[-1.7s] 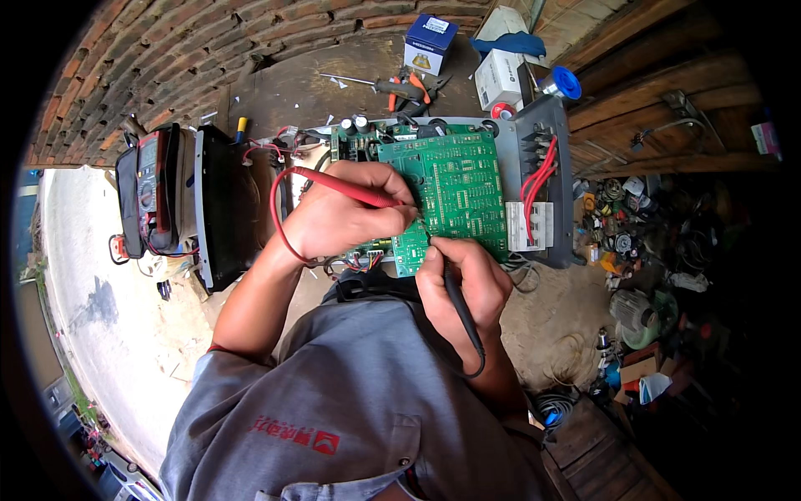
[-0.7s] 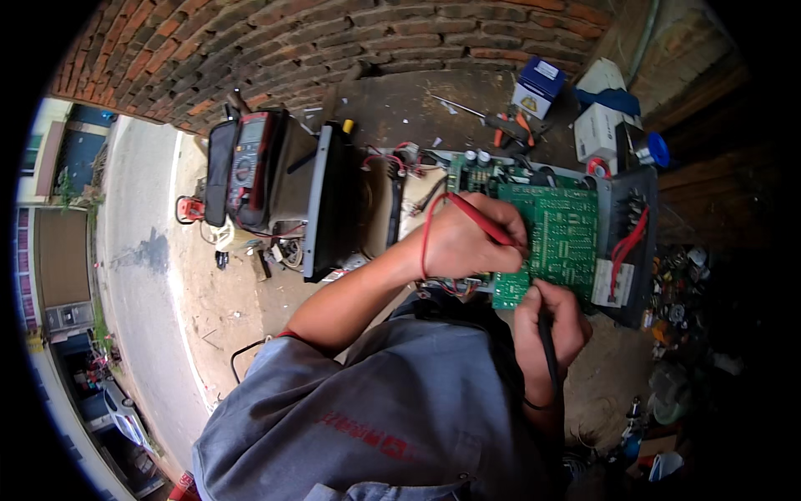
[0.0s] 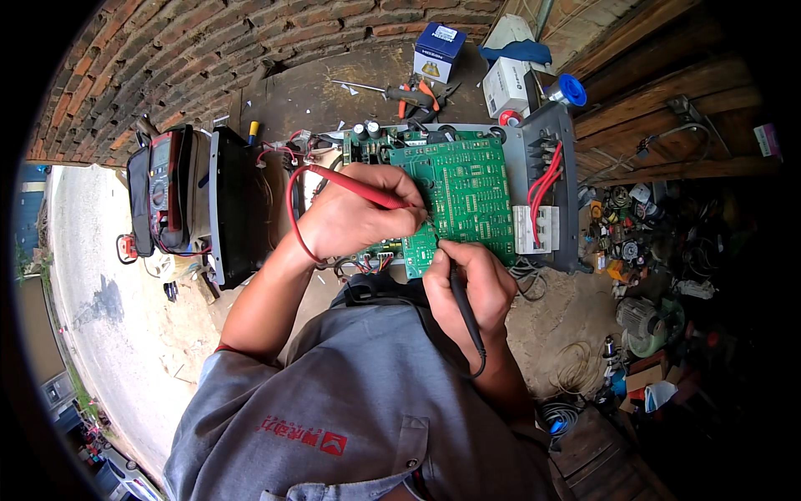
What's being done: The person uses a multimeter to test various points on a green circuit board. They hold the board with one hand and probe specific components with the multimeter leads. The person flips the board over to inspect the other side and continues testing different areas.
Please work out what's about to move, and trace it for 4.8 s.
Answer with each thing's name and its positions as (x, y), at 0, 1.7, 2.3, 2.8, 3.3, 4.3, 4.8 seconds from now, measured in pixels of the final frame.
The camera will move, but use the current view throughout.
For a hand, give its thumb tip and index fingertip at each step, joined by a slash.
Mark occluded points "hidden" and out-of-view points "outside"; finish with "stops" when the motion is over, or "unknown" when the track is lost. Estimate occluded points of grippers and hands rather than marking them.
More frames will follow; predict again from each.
red multimeter probe: (365, 190) (399, 192) (374, 191) (360, 196) (363, 197) (392, 202) (363, 200)
black multimeter probe: (463, 304) (478, 299) (464, 299) (465, 300) (472, 299) (485, 298) (468, 303)
left hand: (412, 221)/(413, 215) (432, 227)/(428, 215) (416, 221)/(416, 215) (411, 222)/(406, 218) (409, 225)/(409, 217) (424, 227)/(422, 217) (408, 223)/(408, 217)
right hand: (438, 258)/(449, 248) (457, 252)/(460, 243) (438, 257)/(449, 247) (438, 256)/(448, 246) unknown

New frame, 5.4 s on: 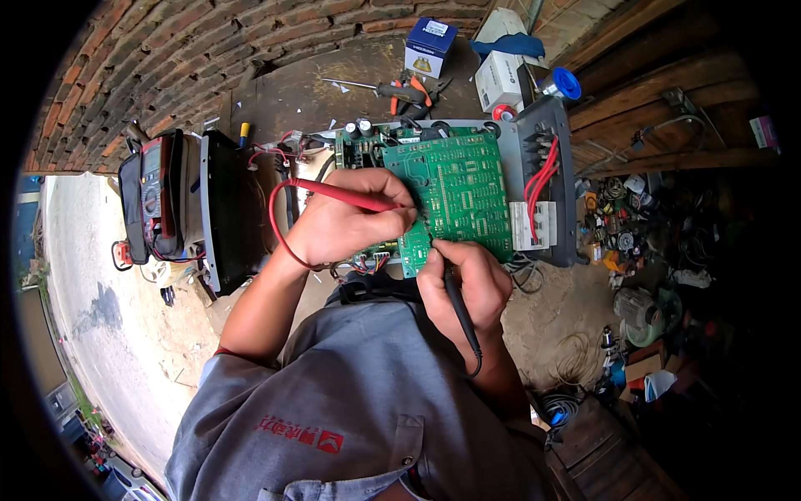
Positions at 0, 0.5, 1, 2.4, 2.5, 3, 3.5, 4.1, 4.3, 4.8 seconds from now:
red multimeter probe: (352, 197) (356, 193) (341, 190) (379, 200) (379, 200) (381, 201) (382, 207) (351, 200) stops
black multimeter probe: (458, 303) (454, 303) (462, 298) (482, 295) (486, 292) (488, 290) (485, 285) (473, 287) stops
right hand: (432, 256)/(442, 245) (432, 255)/(442, 246) (432, 254)/(444, 241) (450, 245)/(455, 236) (455, 242)/(458, 235) (451, 242)/(456, 235) (451, 239)/(457, 232) (438, 242)/(448, 235) stops

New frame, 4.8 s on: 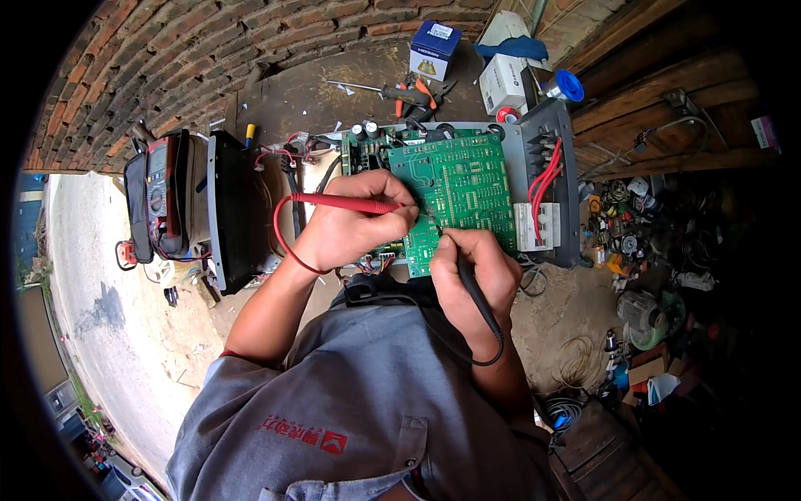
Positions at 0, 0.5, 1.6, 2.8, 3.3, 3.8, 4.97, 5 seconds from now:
red multimeter probe: (353, 203) (357, 207) (385, 211) (354, 188) (354, 188) (381, 189) (356, 191) (355, 191)
black multimeter probe: (476, 291) (479, 290) (496, 291) (463, 291) (463, 294) (480, 291) (466, 294) (466, 294)
left hand: (410, 216)/(403, 212) (412, 219)/(405, 213) (426, 223)/(420, 215) (412, 206)/(404, 204) (414, 207)/(405, 205) (427, 212)/(419, 206) (412, 211)/(405, 205) (412, 211)/(405, 205)
right hand: (440, 243)/(451, 236) (444, 245)/(453, 236) (459, 245)/(465, 236) (434, 244)/(444, 233) (433, 245)/(445, 234) (450, 244)/(456, 234) (434, 247)/(445, 236) (434, 247)/(446, 236)

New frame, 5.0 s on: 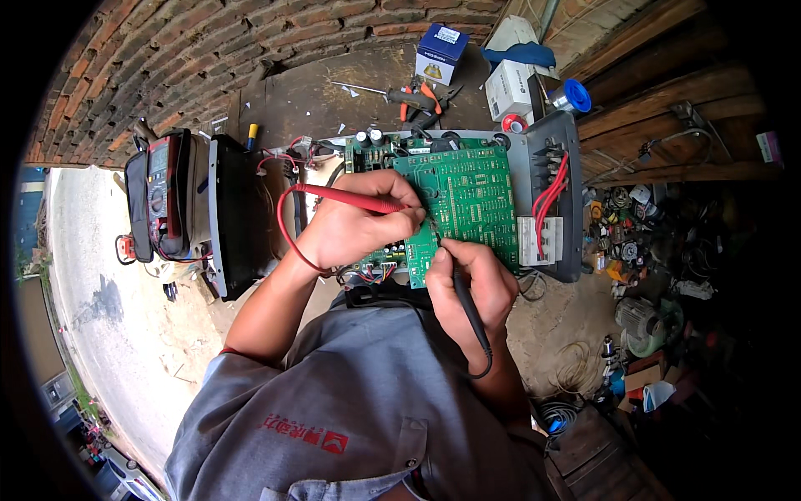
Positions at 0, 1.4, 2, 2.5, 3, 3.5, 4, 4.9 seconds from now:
red multimeter probe: (358, 199) (382, 206) (357, 211) (354, 219) (355, 219) (357, 219) (360, 217) (393, 220)
black multimeter probe: (467, 304) (488, 300) (485, 309) (471, 322) (469, 321) (467, 321) (467, 321) (482, 311)
left hand: (415, 221)/(409, 214) (425, 226)/(419, 219) (414, 224)/(405, 218) (410, 238)/(406, 229) (412, 240)/(406, 231) (415, 240)/(407, 232) (415, 240)/(409, 231) (430, 241)/(426, 237)
right hand: (436, 257)/(448, 247) (456, 253)/(462, 243) (449, 261)/(459, 250) (442, 273)/(454, 262) unknown

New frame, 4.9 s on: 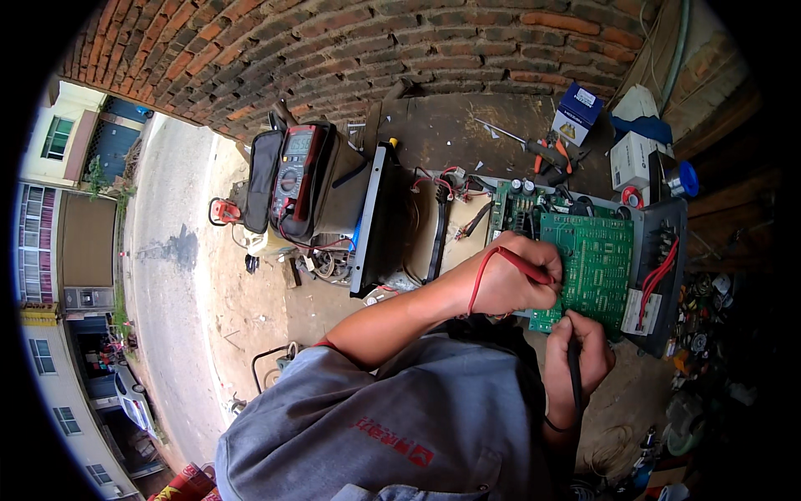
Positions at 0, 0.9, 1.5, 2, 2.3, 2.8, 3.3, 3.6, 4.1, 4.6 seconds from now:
red multimeter probe: (526, 266) (491, 252) (493, 254) (497, 258) (517, 264) (502, 261) (486, 254) (489, 255) (490, 255) (496, 259)
left hand: (552, 293)/(549, 288) (534, 282)/(530, 273) (539, 284)/(533, 274) (540, 285)/(537, 274) (550, 288)/(548, 280) (543, 285)/(542, 275) (536, 277)/(530, 271) (539, 279)/(534, 271) stops

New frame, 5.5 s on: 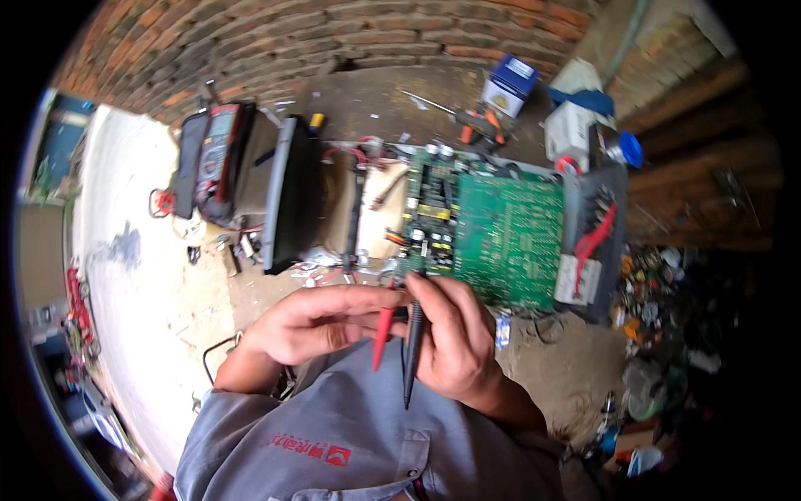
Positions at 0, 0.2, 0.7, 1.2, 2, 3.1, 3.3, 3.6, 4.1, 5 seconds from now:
red multimeter probe: (383, 333) (342, 307) (174, 138) hidden hidden hidden hidden hidden hidden hidden
black multimeter probe: (413, 348) (352, 312) (177, 132) hidden hidden hidden hidden hidden hidden hidden
black-handled soldering iron: hidden hidden hidden (614, 184) (614, 184) (614, 184) (614, 184) (614, 184) (614, 184) (638, 205)
left hand: (351, 344)/(392, 295) (354, 339)/(359, 258) (180, 142)/(175, 126) (186, 146)/(180, 135) (237, 377)/(231, 367) (315, 329)/(308, 318) (332, 328)/(324, 317) (360, 325)/(351, 313) (364, 329)/(357, 316) (380, 342)/(369, 329)
right hand: (422, 310)/(417, 271) (373, 296)/(353, 247) (339, 301)/(328, 264) (521, 390)/(532, 363) (642, 135)/(635, 145) (610, 200)/(615, 193) (608, 199)/(603, 202) (592, 194)/(593, 198) (608, 193)/(602, 208) (606, 196)/(604, 201)

